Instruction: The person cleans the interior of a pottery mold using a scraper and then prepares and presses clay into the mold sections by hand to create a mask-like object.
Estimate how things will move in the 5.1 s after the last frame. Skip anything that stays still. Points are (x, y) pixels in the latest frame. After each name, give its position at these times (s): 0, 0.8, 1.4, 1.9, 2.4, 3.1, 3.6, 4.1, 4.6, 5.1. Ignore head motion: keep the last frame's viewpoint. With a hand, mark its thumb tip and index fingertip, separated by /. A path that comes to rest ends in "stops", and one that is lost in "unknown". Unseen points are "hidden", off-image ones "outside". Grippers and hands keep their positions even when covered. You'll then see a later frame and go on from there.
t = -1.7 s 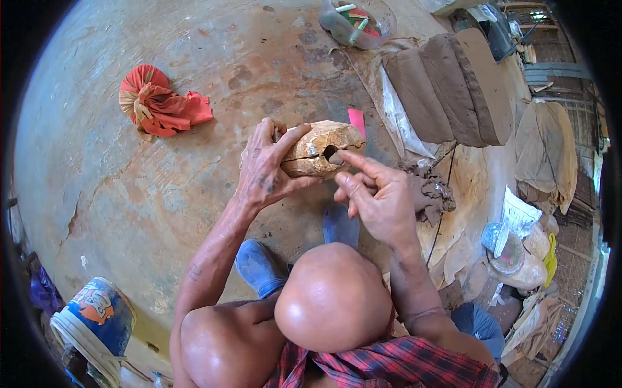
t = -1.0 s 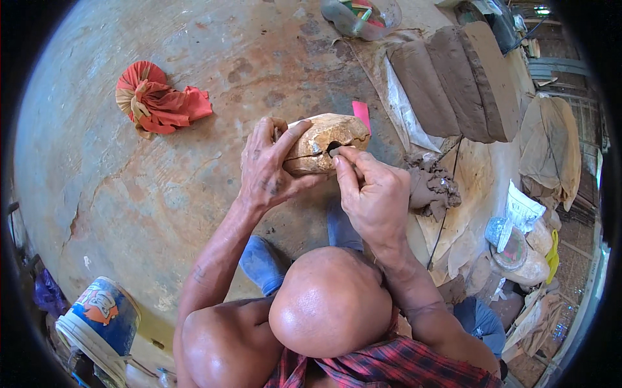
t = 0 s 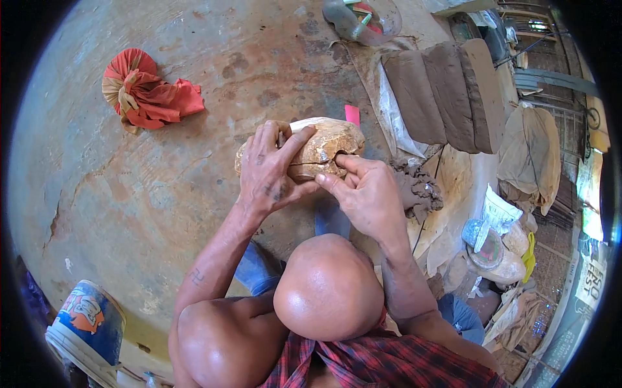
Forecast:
plaster mold half with two oval bumps: (311, 172) (313, 169) (315, 167) (316, 169) (312, 166) (313, 168) (313, 168) (317, 166) (325, 160) (332, 164)
left hand: (319, 182)/(312, 128) (319, 181)/(314, 128) (322, 180)/(314, 127) (320, 182)/(314, 127) (318, 182)/(312, 125) (316, 187)/(279, 101) (371, 135)/(359, 67) (320, 150)/(309, 124) (327, 151)/(317, 128) (329, 149)/(322, 123)
right hand: (322, 180)/(334, 175) (320, 177)/(334, 178) (329, 181)/(347, 167) (348, 181)/(356, 164) (353, 175)/(357, 164) (388, 161)/(387, 137) (436, 164)/(447, 146) (349, 166)/(365, 126) (333, 162)/(339, 120) (336, 163)/(338, 120)

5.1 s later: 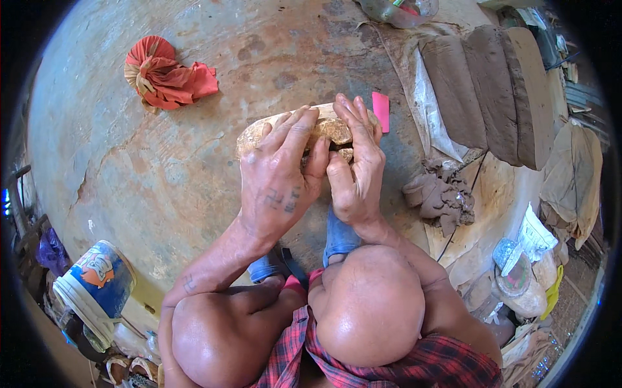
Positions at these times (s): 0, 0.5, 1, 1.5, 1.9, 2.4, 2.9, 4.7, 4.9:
plaster mold half with a small hole in one bump: (324, 122) (326, 121) (326, 118) (331, 115) (331, 116) (320, 123) (325, 128) (309, 132) (301, 127)
plaster mold half with two oval bumps: (340, 156) (342, 156) (343, 152) (345, 153) (342, 153) (339, 161) (339, 166) (311, 180) (303, 179)
left hand: (322, 139)/(315, 108) (321, 139)/(313, 109) (322, 136)/(312, 110) (323, 133)/(312, 107) (318, 135)/(310, 111) (313, 143)/(306, 107) (306, 151)/(300, 112) (232, 121)/(251, 117) (237, 110)/(258, 109)
right hand: (332, 156)/(342, 106) (331, 159)/(351, 99) (331, 157)/(361, 95) (332, 159)/(364, 97) (327, 158)/(369, 97) (384, 126)/(381, 111) (377, 131)/(367, 114) (381, 126)/(373, 109) (386, 125)/(375, 111)

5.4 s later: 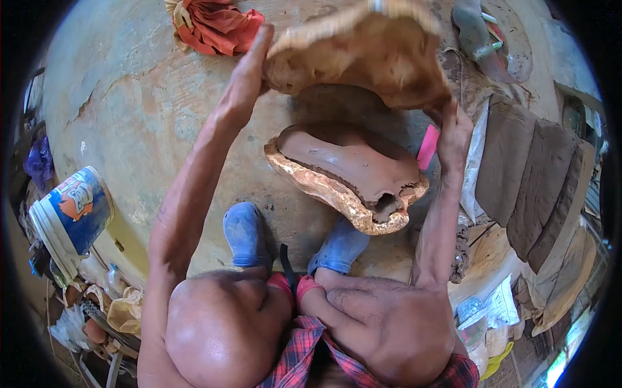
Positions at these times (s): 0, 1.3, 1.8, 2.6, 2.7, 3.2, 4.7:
plaster mold half with a small hole in one bump: (358, 56) (341, 36) stops
plaster mold half with two oval bumps: (330, 193) (338, 189) (339, 185) (322, 200) (324, 205) (324, 203) (339, 210)
molded brown clay mask-like piece: (348, 163) (341, 162) (353, 160) (347, 168) (347, 168) (342, 167) (359, 178)
left hand: (263, 31)/(283, 41) (292, 181)/(284, 134) (298, 180)/(283, 131) (257, 162)/(274, 118) (266, 173)/(280, 125) (272, 173)/(270, 131) (408, 170)/(402, 162)
right hand: (444, 95)/(430, 83) (272, 122)/(288, 122) (280, 126)/(301, 133) (424, 94)/(408, 87) (448, 128)/(430, 113) (422, 198)/(411, 156) (361, 185)/(387, 150)

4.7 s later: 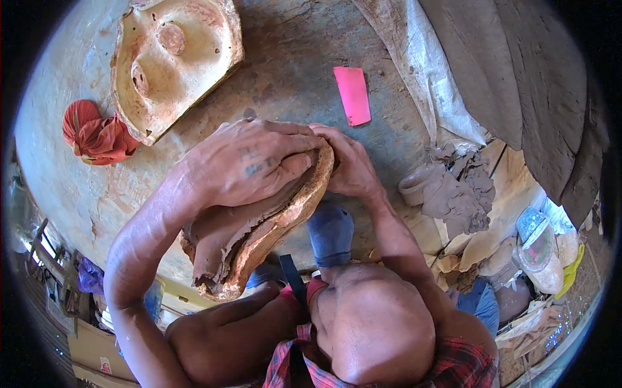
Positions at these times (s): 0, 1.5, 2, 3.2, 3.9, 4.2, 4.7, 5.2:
plaster mold half with two oval bumps: (280, 226) (286, 231) (294, 227) (272, 183) (288, 173) (287, 196) (195, 250) (185, 230)
molded brown clay mask-like piece: (238, 221) (237, 228) (240, 227) (228, 194) (232, 184) (227, 204) stops
left hand: (310, 164)/(317, 144) (320, 164)/(320, 153) (322, 163)/(318, 153) (209, 217)/(198, 170) (220, 218)/(201, 172) (221, 237)/(202, 187) (143, 244)/(151, 218) (157, 230)/(155, 217)
right hand: (307, 177)/(310, 127) (311, 179)/(318, 129) (312, 180)/(324, 136) (325, 181)/(336, 139) (338, 172)/(346, 142) (326, 194)/(343, 158) (260, 259)/(252, 256) (258, 261)/(258, 255)

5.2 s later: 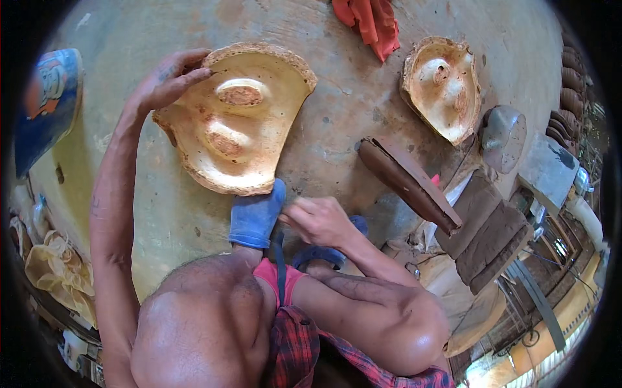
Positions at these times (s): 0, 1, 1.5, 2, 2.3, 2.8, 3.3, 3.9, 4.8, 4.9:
left hand: (209, 73)/(218, 61) (362, 164)/(355, 149) (363, 160)/(355, 144) (353, 147)/(356, 124) (357, 168)/(384, 122) (365, 166)/(396, 129) (354, 161)/(379, 119) (488, 279)/(509, 225) (339, 180)/(341, 180) (337, 198)/(339, 197)
right hand: (287, 223)/(295, 218) (415, 130)/(406, 117) (392, 135)/(385, 137) (427, 255)/(438, 246) (402, 277)/(414, 271) (393, 294)/(401, 289) (425, 280)/(428, 278) (489, 276)/(502, 281) (401, 138)/(395, 127) (393, 135)/(388, 126)

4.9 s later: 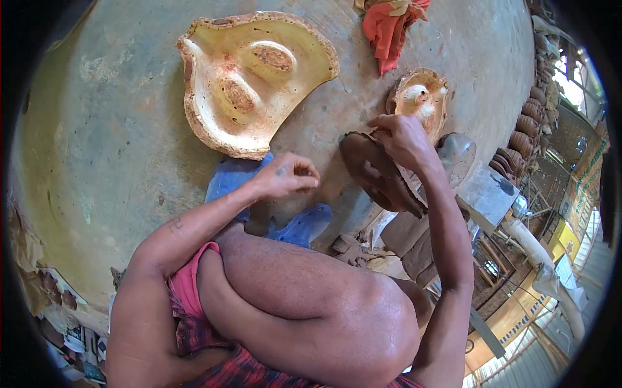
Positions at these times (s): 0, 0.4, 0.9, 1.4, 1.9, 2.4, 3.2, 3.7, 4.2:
left hand: (317, 180)/(316, 180) (313, 198)/(312, 198) (313, 195)/(313, 196) (343, 172)/(352, 167) (349, 177)/(355, 174) (327, 179)/(328, 179) (319, 182)/(319, 183) stops
right hand: (379, 132)/(374, 125) (367, 130)/(365, 128) (384, 144)/(371, 140) (360, 175)/(357, 152) (361, 189)/(357, 174) (387, 142)/(387, 135) (383, 145)/(385, 146) (392, 130)/(401, 131) (365, 144)/(394, 140)

